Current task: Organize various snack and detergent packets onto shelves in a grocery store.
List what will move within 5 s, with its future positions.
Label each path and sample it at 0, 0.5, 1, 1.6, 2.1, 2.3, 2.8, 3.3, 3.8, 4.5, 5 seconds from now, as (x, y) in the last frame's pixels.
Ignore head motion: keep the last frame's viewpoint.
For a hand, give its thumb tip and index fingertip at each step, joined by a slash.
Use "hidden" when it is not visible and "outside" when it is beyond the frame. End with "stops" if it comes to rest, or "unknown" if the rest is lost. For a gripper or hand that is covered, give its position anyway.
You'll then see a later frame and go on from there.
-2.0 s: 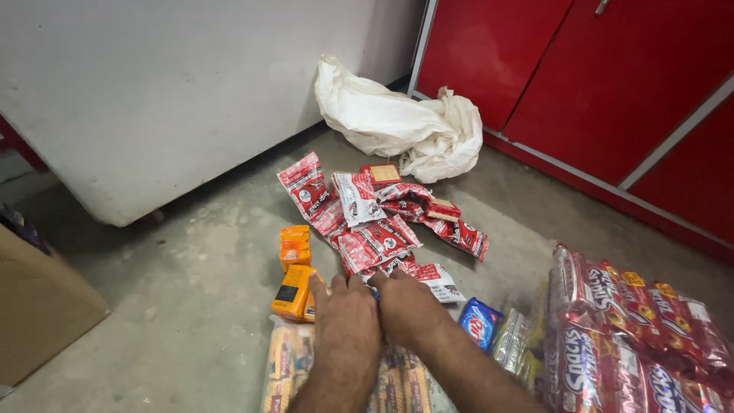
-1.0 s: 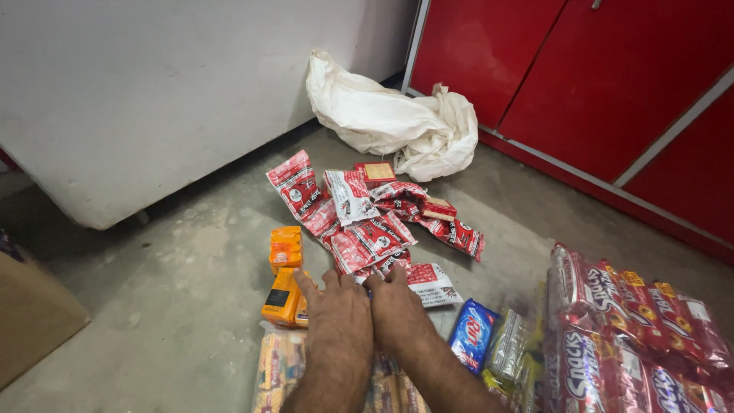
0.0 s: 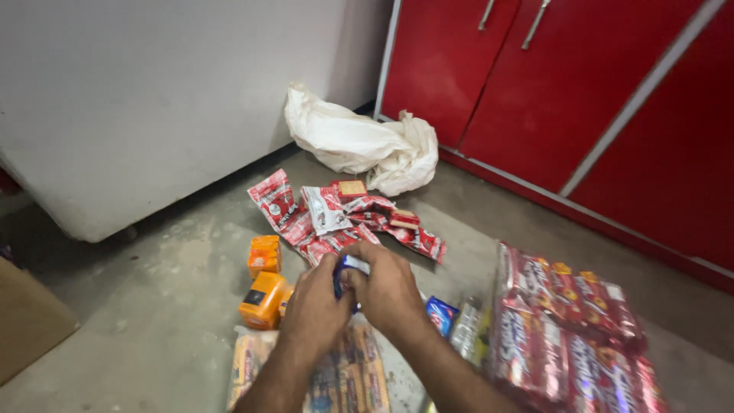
bunch of blue Rin detergent bars: (349, 275) (377, 300) (400, 286) (387, 275) (380, 281) (390, 276) (407, 280) (402, 291) (374, 273) (351, 260) (229, 279)
blue Rin detergent packet: (439, 314) (439, 314) (439, 314) (439, 314) (403, 275) hidden hidden hidden hidden hidden hidden
left hand: (352, 286)/(340, 266) (377, 293)/(358, 287) (393, 287)/(384, 279) (376, 279)/(378, 274) (375, 283)/(368, 272) (380, 280)/(383, 265) (393, 315)/(397, 275) (396, 317)/(379, 303) (361, 276)/(371, 285) (336, 245)/(334, 224) (178, 246)/(229, 253)
right hand: (346, 274)/(345, 254) (402, 291)/(414, 271) (406, 282)/(428, 276) (384, 271)/(409, 279) (377, 278)/(399, 277) (384, 278)/(403, 275) (403, 285)/(414, 284) (404, 302)/(421, 295) (389, 275)/(391, 267) (345, 307)/(374, 245) (209, 352)/(254, 255)

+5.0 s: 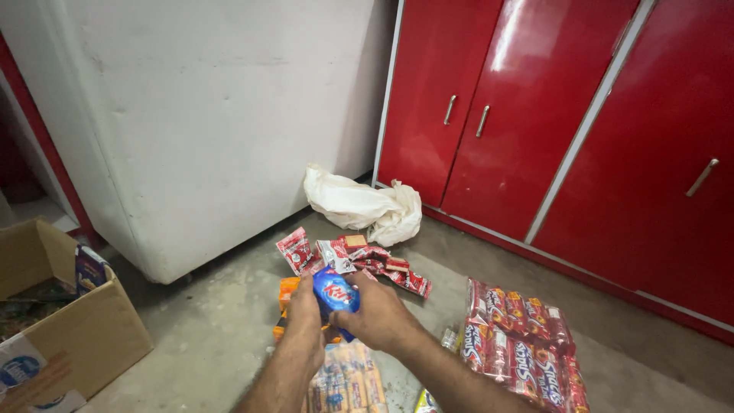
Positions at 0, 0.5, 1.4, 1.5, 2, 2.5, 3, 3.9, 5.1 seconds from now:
bunch of blue Rin detergent bars: (335, 294) (336, 303) (359, 308) (361, 311) (394, 311) (416, 265) (499, 148) outside hidden
left hand: (307, 276)/(327, 285) (330, 289)/(316, 289) (339, 290)/(337, 299) (342, 295)/(340, 301) (379, 299)/(376, 292) (400, 254)/(398, 251) (493, 155)/(477, 141) outside unknown
right hand: (335, 321)/(350, 279) (343, 340)/(354, 289) (354, 323)/(369, 293) (358, 327)/(372, 295) (389, 320)/(405, 297) (413, 274)/(434, 246) (499, 148)/(525, 136) outside unknown

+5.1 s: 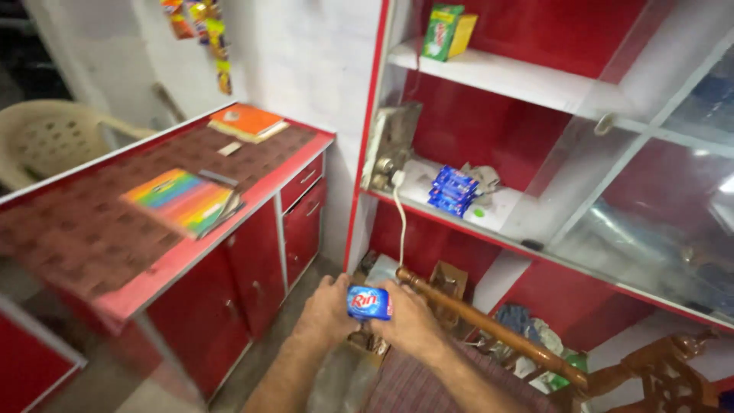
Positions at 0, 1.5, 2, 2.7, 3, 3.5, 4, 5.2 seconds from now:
bunch of blue Rin detergent bars: (368, 303) (468, 201) (468, 198) (457, 200) (459, 194) (458, 197) (454, 192) (449, 190)
stack of blue Rin detergent bars: (453, 190) (453, 190) (453, 190) (453, 190) (453, 190) (458, 180) (455, 171) (461, 169)
left hand: (354, 324)/(349, 283) (458, 207)/(461, 183) (460, 206)/(458, 178) (446, 205)/(436, 180) (449, 196)/(441, 175) (461, 149)/(444, 152) (455, 164)/(448, 159) (449, 192)/(441, 174)
right hand: (372, 321)/(376, 289) (473, 207)/(478, 189) (478, 205)/(481, 185) (470, 204)/(471, 186) (470, 202)/(471, 183) (465, 204)/(471, 182) (452, 187)/(466, 173) (466, 199)/(465, 185)

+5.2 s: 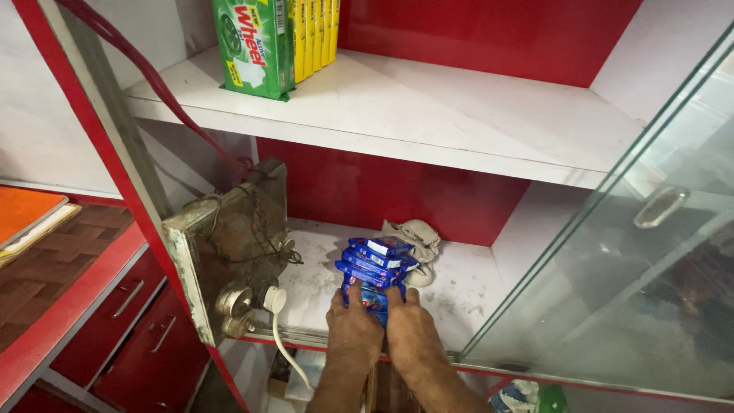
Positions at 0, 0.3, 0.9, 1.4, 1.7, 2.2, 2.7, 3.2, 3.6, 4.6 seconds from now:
bunch of blue Rin detergent bars: (372, 303) (374, 304) (378, 313) (378, 321) (385, 351) (397, 395) (397, 395) (397, 395) (397, 395) hidden
left hand: (370, 313)/(354, 277) (371, 319)/(354, 278) (368, 322)/(357, 288) (387, 356)/(382, 316) (393, 402)/(381, 352) outside unknown
right hand: (399, 328)/(394, 297) (399, 331)/(393, 294) (398, 367)/(405, 302) outside/(423, 346) outside/(445, 389) outside unknown

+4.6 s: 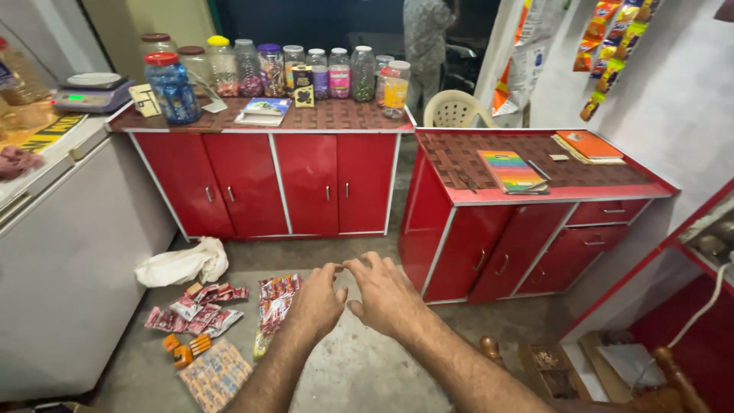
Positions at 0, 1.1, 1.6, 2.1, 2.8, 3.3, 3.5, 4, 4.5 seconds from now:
left hand: (345, 289)/(338, 267) (159, 335)/(158, 323) (141, 328)/(141, 317) (137, 332)/(139, 323) (150, 319)/(144, 311) (183, 342)/(173, 334) (188, 352)/(181, 345) (187, 373)/(177, 367) (188, 370)/(181, 363)
right hand: (355, 306)/(349, 262) (181, 336)/(172, 296) (161, 327)/(154, 296) (160, 331)/(147, 302) (158, 318)/(151, 294) (183, 340)/(174, 321) (198, 352)/(185, 335) (198, 370)/(187, 356) (201, 372)/(188, 360)

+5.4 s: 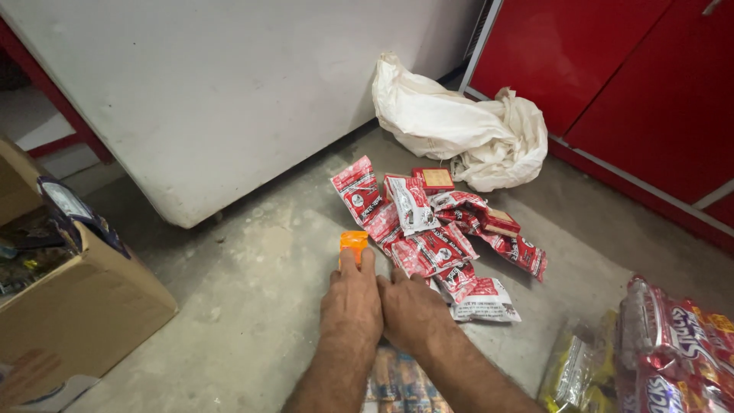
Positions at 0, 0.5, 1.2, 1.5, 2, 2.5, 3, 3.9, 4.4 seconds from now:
bunch of orange soap packs: hidden hidden (344, 251) (299, 269) (297, 300) (336, 353) hidden hidden hidden
left hand: (372, 285)/(366, 261) (374, 286)/(362, 260) (356, 253)/(327, 252) (341, 259)/(315, 263) (311, 255)/(323, 265) (326, 271)/(326, 273) (321, 277)/(299, 288) (274, 311)/(297, 291) (262, 306)/(312, 286)
right hand: (386, 311)/(384, 285) (391, 318)/(385, 289) (374, 261)/(388, 239) (352, 262)/(375, 238) (348, 281)/(376, 244) (366, 278)/(369, 259) (329, 329)/(365, 278) (295, 349)/(302, 283) (271, 359)/(295, 302)

